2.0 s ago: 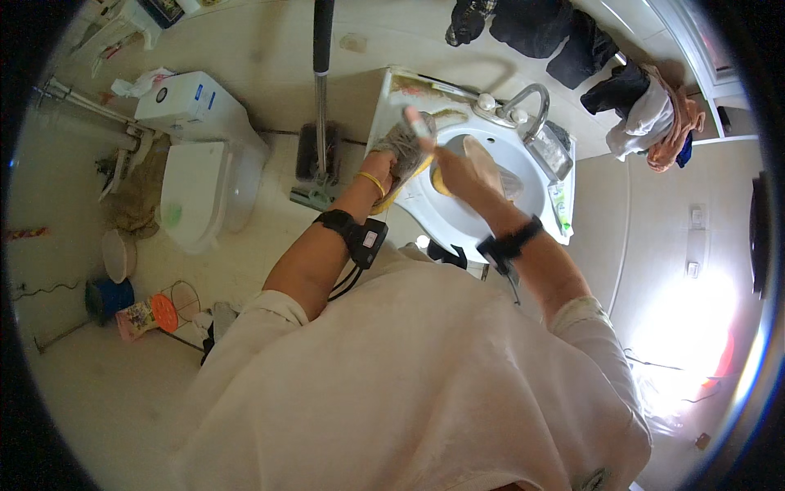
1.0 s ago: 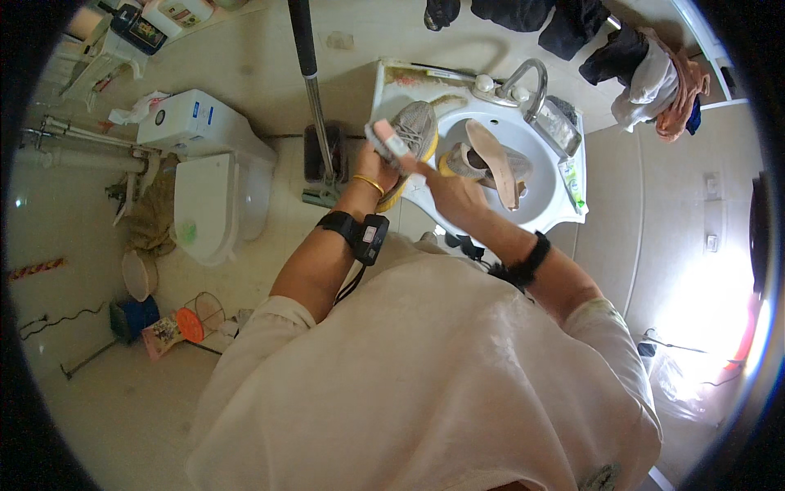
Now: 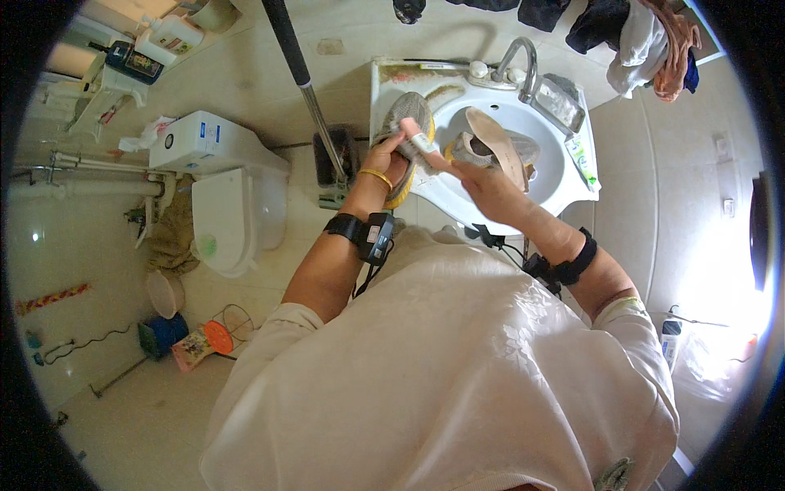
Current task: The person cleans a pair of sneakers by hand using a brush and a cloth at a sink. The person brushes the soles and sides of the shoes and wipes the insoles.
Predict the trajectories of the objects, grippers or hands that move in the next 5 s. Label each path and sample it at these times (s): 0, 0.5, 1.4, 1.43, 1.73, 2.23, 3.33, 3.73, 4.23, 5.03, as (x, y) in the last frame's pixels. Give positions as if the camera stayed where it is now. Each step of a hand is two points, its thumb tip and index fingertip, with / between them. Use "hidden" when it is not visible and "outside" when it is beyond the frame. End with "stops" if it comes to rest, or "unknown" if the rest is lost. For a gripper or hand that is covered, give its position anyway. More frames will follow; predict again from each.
pink scrub brush: (429, 151) (424, 163) (535, 134) (550, 129) (570, 117) (561, 114) (435, 121) (421, 103) (424, 119) (434, 112)
left hand: (396, 128)/(406, 124) (384, 121)/(403, 124) (380, 118)/(383, 137) (386, 123)/(382, 142) (404, 119)/(383, 133) (369, 126)/(374, 134) (376, 125)/(387, 123) (378, 127)/(391, 125) (374, 127)/(389, 122) (415, 154)/(407, 155)
right hand: (467, 181)/(456, 167) (460, 190)/(448, 178) (559, 153)/(558, 151) (570, 150)/(569, 149) (575, 125)/(586, 138) (581, 127)/(582, 128) (458, 156)/(453, 138) (449, 129)/(452, 125) (450, 143)/(447, 136) (459, 134)/(450, 118)

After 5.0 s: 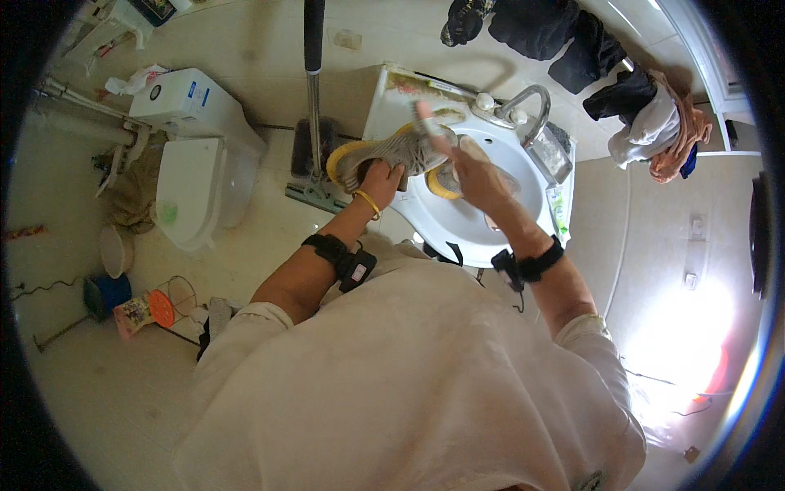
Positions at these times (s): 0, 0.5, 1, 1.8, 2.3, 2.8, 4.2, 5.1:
gray sneaker with yellow sole: (388, 155) (388, 162) (387, 164) (385, 164) (389, 160) (389, 154) (395, 134) (396, 140)
pink scrub brush: (437, 135) (424, 161) (394, 169) (387, 173) (369, 144) (394, 131) (436, 136) (442, 178)
left hand: (404, 169)/(395, 168) (402, 189)/(395, 185) (386, 179)/(383, 185) (388, 177)/(377, 176) (389, 173)/(377, 176) (393, 167)/(392, 170) (398, 141)/(385, 141) (397, 197)/(388, 176)
right hand: (456, 162)/(451, 145) (457, 185)/(449, 167) (434, 182)/(424, 168) (436, 190)/(420, 172) (415, 177)/(402, 155) (433, 166)/(425, 151) (446, 172)/(441, 153) (455, 207)/(450, 197)

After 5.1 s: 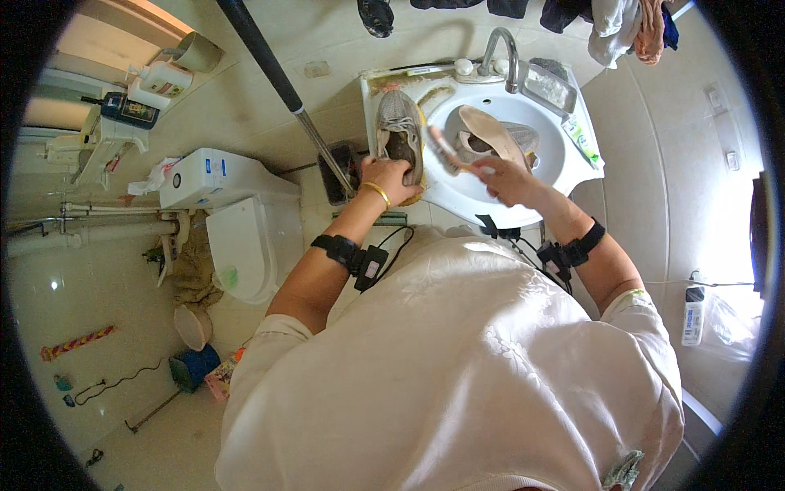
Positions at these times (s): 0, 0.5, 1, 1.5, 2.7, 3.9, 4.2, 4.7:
gray sneaker with yellow sole: (399, 137) (398, 139) (409, 108) (418, 118) (382, 155) (375, 155) stops
pink scrub brush: (454, 155) (445, 127) (475, 123) (453, 103) (567, 106) (421, 124) (414, 147) (419, 123)
left hand: (420, 189)/(405, 173) (412, 167)/(401, 169) (400, 86)/(401, 99) (419, 90)/(409, 100) (399, 133)/(398, 134) (386, 127)/(400, 122) (380, 124)/(400, 123) (382, 119)/(407, 122)
right hand: (476, 178)/(470, 170) (469, 148)/(464, 141) (514, 169)/(503, 146) (477, 138)/(470, 129) (591, 129)/(587, 129) (444, 148)/(441, 138) (447, 173)/(441, 157) (448, 154)/(442, 142)

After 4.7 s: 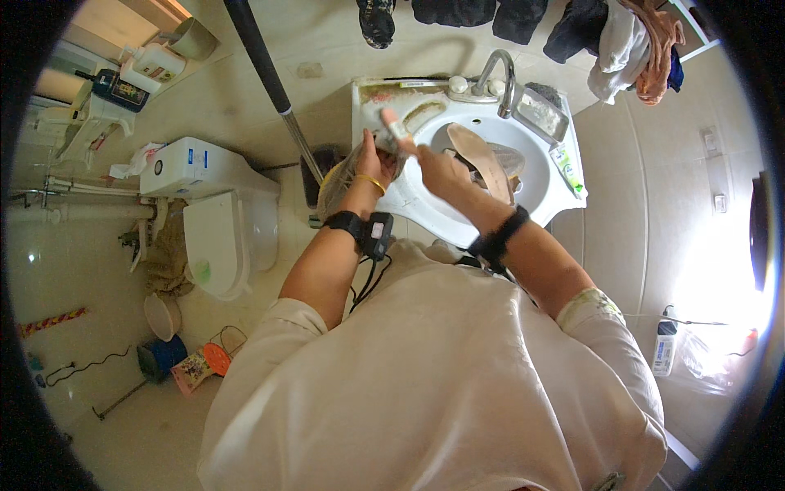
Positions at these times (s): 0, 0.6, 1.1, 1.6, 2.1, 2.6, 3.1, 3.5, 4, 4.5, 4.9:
gray sneaker with yellow sole: (351, 169) (351, 175) (357, 173) (355, 174) (358, 170) (361, 167) (367, 165) stops
pink scrub brush: (402, 137) (412, 151) (437, 178) (414, 181) (389, 161) (391, 156) (416, 166) (403, 150) (417, 167) (422, 175) (421, 173)
left hand: (366, 131)/(391, 135) (391, 135)/(395, 140) (407, 177)/(397, 180) (400, 189)/(387, 195) (399, 190)/(389, 191) (400, 187)/(387, 192) (406, 184)/(395, 186) stops
right hand: (429, 172)/(424, 159) (440, 174)/(438, 166) (472, 193)/(464, 181) (454, 199)/(448, 191) (431, 177)/(428, 170) (426, 172)/(422, 166) (447, 180)/(446, 175) (435, 163)/(432, 158) (454, 180)/(446, 174) (454, 185)/(448, 179) (449, 185)/(443, 178)

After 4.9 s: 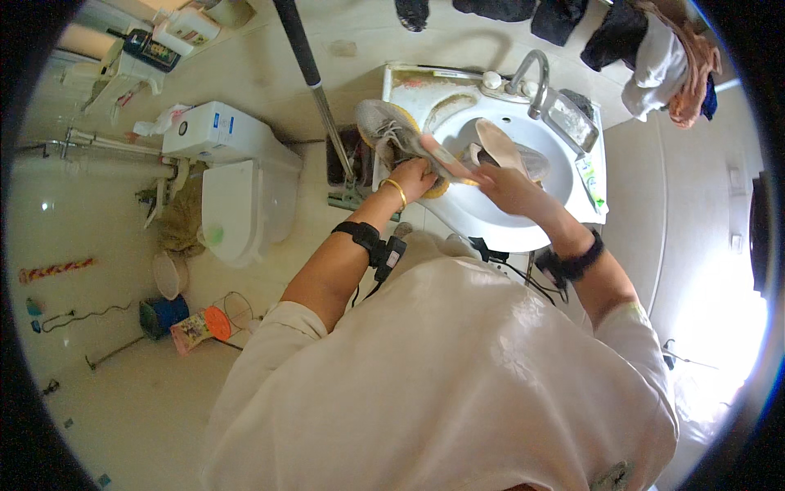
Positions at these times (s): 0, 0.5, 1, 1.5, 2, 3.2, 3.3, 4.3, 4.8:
gray sneaker with yellow sole: (397, 144) (406, 146) (406, 146) (408, 146) (414, 146) (417, 153) (416, 153) (413, 144) (405, 147)
pink scrub brush: (449, 162) (464, 125) (412, 139) (404, 135) (407, 125) (400, 112) (400, 114) (531, 191) (604, 152)
left hand: (437, 176)/(425, 174) (420, 171)/(400, 156) (425, 175)/(385, 140) (432, 174)/(391, 137) (428, 178)/(392, 140) (424, 179)/(393, 137) (423, 179)/(391, 138) (394, 141)/(395, 138) (392, 137)/(387, 125)
right hand: (475, 179)/(470, 171) (487, 164)/(479, 142) (446, 173)/(433, 148) (440, 170)/(430, 148) (438, 155)/(426, 138) (434, 140)/(421, 120) (438, 149)/(425, 127) (548, 220)/(540, 211) (623, 162)/(625, 169)

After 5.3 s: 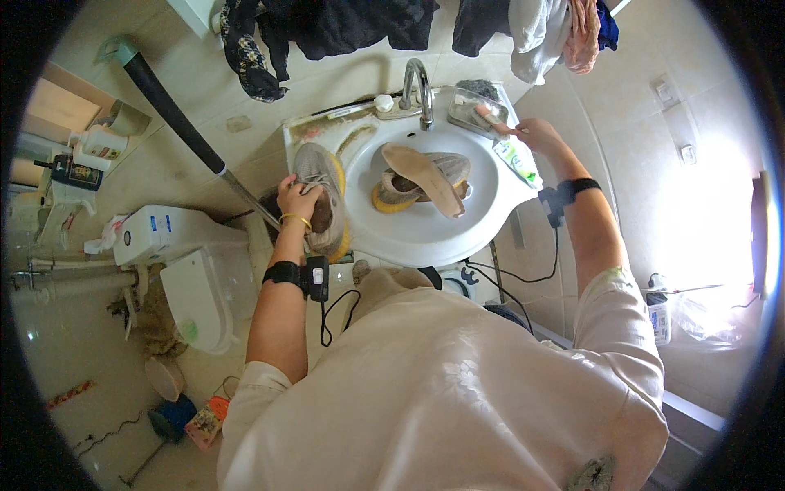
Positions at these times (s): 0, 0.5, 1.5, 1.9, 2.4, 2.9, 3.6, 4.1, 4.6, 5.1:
gray sneaker with yellow sole: (321, 199) (325, 196) (333, 195) (333, 196) (330, 198) (325, 197) (350, 212) (346, 208) (330, 212) (318, 194)
pink scrub brush: (497, 124) (391, 205) (314, 177) (314, 175) (334, 190) (355, 166) (372, 163) (364, 160) (394, 202) (402, 176)
left hand: (320, 185)/(306, 184) (320, 204)/(290, 191) (321, 206)/(316, 195) (322, 210)/(315, 196) (320, 210)/(311, 198) (309, 193)/(307, 193) (331, 175)/(336, 169) (330, 191)/(334, 187) (305, 191)/(305, 193) (314, 218)/(278, 210)
right hand: (516, 131)/(517, 130) (435, 217)/(424, 208) (352, 193)/(346, 182) (352, 192)/(343, 181) (375, 209)/(357, 194) (356, 195)/(368, 195) (365, 188)/(364, 182) (362, 188)/(361, 184) (412, 219)/(399, 206) (432, 203)/(420, 182)

